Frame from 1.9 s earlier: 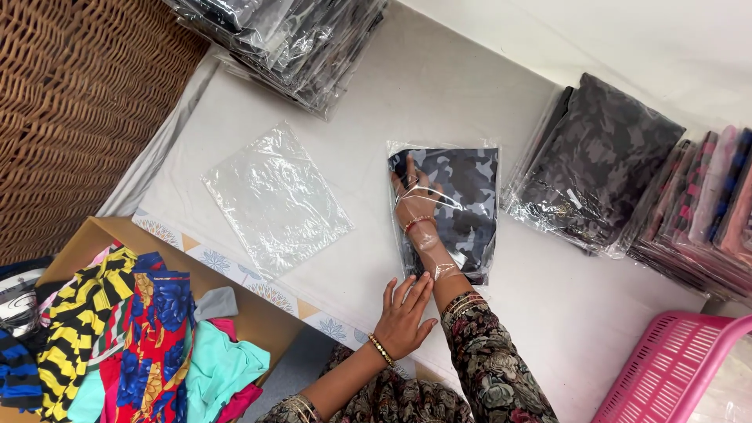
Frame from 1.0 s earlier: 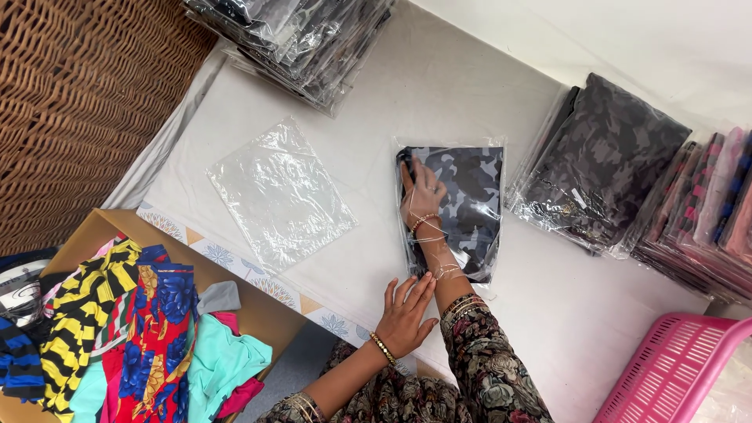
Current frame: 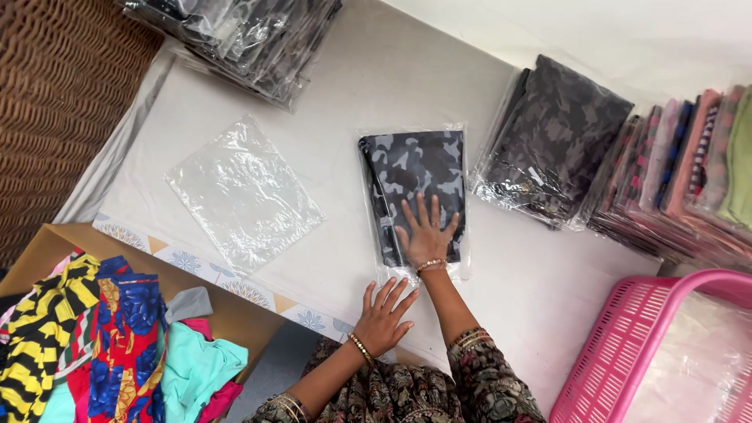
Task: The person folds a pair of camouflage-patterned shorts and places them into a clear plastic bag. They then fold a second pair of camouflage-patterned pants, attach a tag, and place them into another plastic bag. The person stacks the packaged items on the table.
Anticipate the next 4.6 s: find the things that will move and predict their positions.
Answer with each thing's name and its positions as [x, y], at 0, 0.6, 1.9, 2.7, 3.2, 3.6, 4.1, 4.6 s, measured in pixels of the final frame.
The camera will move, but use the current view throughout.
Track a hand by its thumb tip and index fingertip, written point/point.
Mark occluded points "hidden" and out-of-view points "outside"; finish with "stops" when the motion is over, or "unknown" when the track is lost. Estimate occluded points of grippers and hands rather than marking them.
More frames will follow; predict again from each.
camouflage garment in clear plastic bag: [416, 197] [423, 206] [420, 208] [416, 213] [415, 204] [419, 202] [416, 206] [413, 209]
left hand: [412, 322]/[416, 291] [395, 293]/[384, 264] [396, 303]/[379, 277] [423, 248]/[417, 217] [414, 185]/[400, 150] [415, 183]/[400, 149] [385, 233]/[364, 205] [373, 275]/[370, 277]
right hand: [397, 229]/[405, 203] [391, 204]/[386, 179] [407, 285]/[404, 251] [437, 293]/[433, 272] [423, 228]/[433, 199] [426, 226]/[438, 198] [471, 240]/[480, 223] [471, 272]/[470, 270]

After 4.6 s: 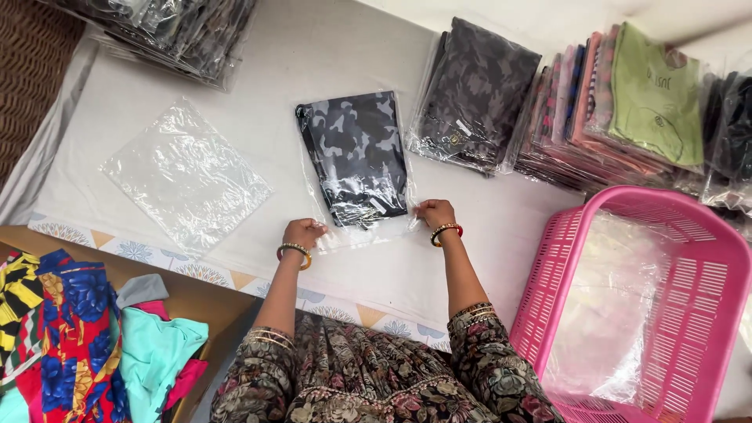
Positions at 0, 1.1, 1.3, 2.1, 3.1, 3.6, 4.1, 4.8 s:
camouflage garment in clear plastic bag: [356, 160] [355, 167] [357, 170] [369, 184] [366, 188] [349, 155] outside outside
left hand: [327, 227]/[324, 230] [312, 228]/[314, 230] [315, 228]/[315, 230] [345, 241]/[331, 230] [323, 157]/[307, 141] [295, 165]/[304, 150] outside outside
right hand: [416, 212]/[415, 210] [419, 214]/[418, 220] [425, 211]/[422, 215] [406, 241]/[420, 235] [394, 232]/[403, 228] [416, 159]/[418, 145] outside outside

